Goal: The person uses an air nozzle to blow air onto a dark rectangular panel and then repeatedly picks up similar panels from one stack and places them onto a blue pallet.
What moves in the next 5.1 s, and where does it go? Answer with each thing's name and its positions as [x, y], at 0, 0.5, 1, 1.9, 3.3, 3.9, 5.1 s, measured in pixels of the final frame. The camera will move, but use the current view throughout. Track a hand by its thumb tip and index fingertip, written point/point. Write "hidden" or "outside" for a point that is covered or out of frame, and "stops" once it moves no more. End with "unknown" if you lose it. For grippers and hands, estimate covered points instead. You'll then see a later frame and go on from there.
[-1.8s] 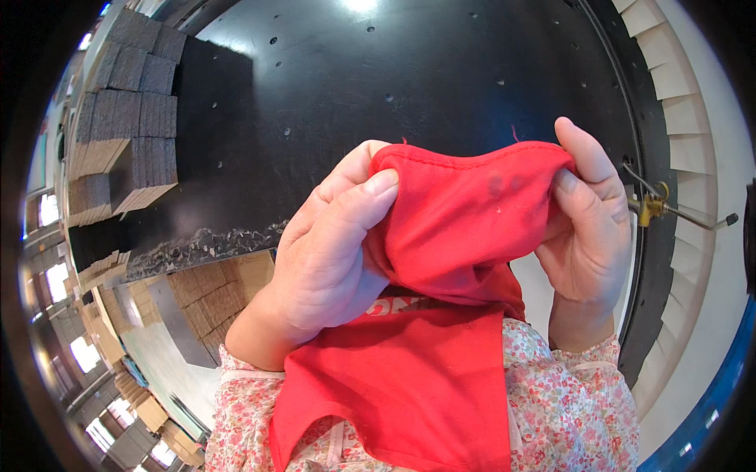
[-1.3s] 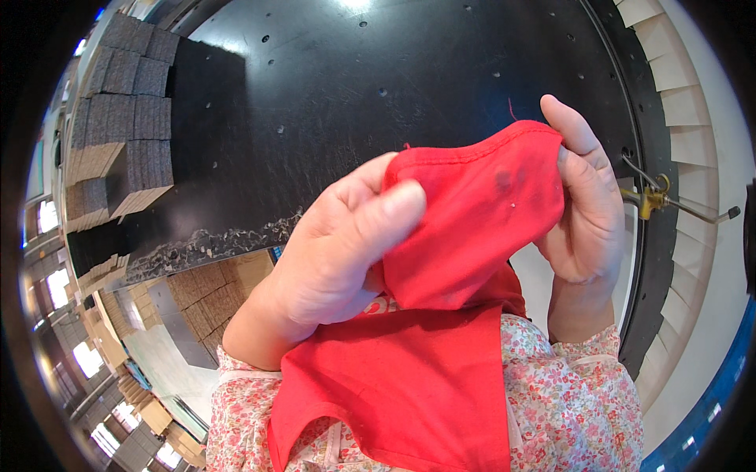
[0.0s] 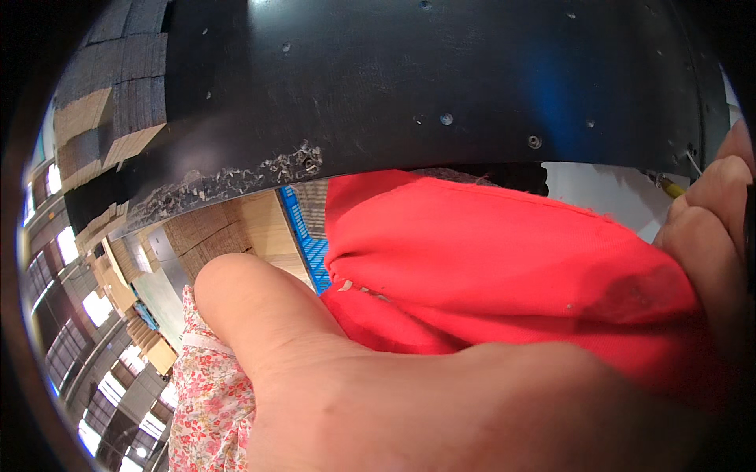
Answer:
left hand: [578, 357]/[638, 250] [565, 347]/[618, 224] [505, 296]/[549, 169] [509, 329]/[543, 158] [556, 171]/[560, 125] [554, 142]/[544, 46] [475, 285]/[502, 258]

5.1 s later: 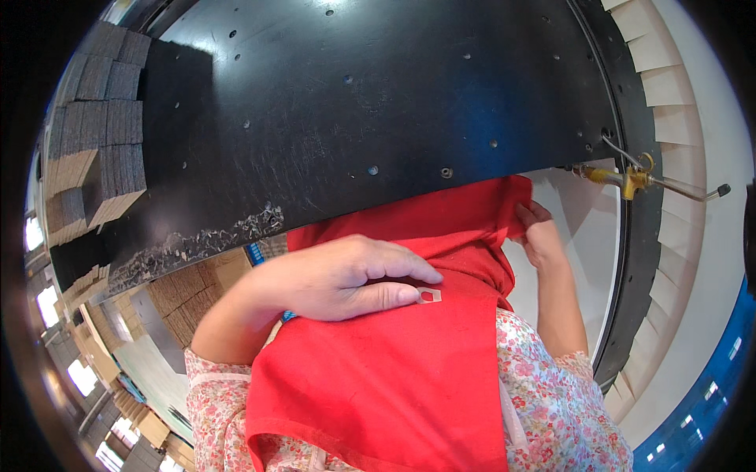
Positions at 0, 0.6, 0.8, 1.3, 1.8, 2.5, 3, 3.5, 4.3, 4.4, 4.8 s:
left hand: [413, 295]/[436, 271] [276, 229]/[265, 217] [278, 260]/[276, 252] outside outside [432, 251]/[450, 227] [422, 246]/[426, 237] [489, 319]/[486, 281] [468, 208]/[508, 207] [471, 219]/[506, 213] [544, 349]/[536, 328]
right hand: [514, 203]/[507, 198] [455, 176]/[457, 151] [469, 214]/[473, 197] [464, 219]/[457, 190] [475, 141]/[470, 112] [482, 199]/[483, 200] [490, 225]/[479, 212] [462, 350]/[455, 352] [581, 246]/[510, 163] [538, 249]/[475, 215] [646, 183]/[602, 113]

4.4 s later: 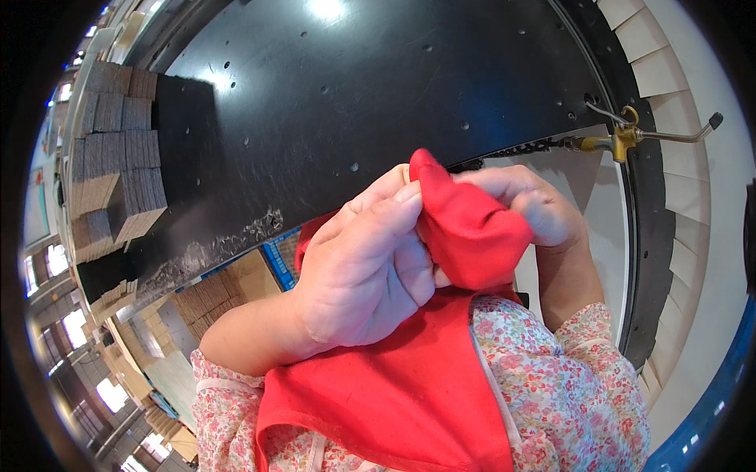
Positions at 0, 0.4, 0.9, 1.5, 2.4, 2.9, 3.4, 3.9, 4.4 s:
left hand: [409, 188]/[457, 181] [509, 316]/[510, 298] [379, 281]/[446, 257] outside outside/[437, 419] [179, 247]/[444, 103] [467, 302]/[481, 212] [326, 205]/[318, 191] [286, 300]/[299, 278]
right hand: [509, 216]/[444, 194] [592, 109]/[516, 53] [604, 333]/[592, 253] [636, 412]/[631, 398] [614, 405]/[601, 400] [530, 184]/[547, 123] [479, 213]/[482, 180] [444, 199]/[449, 179] [516, 196]/[519, 188]

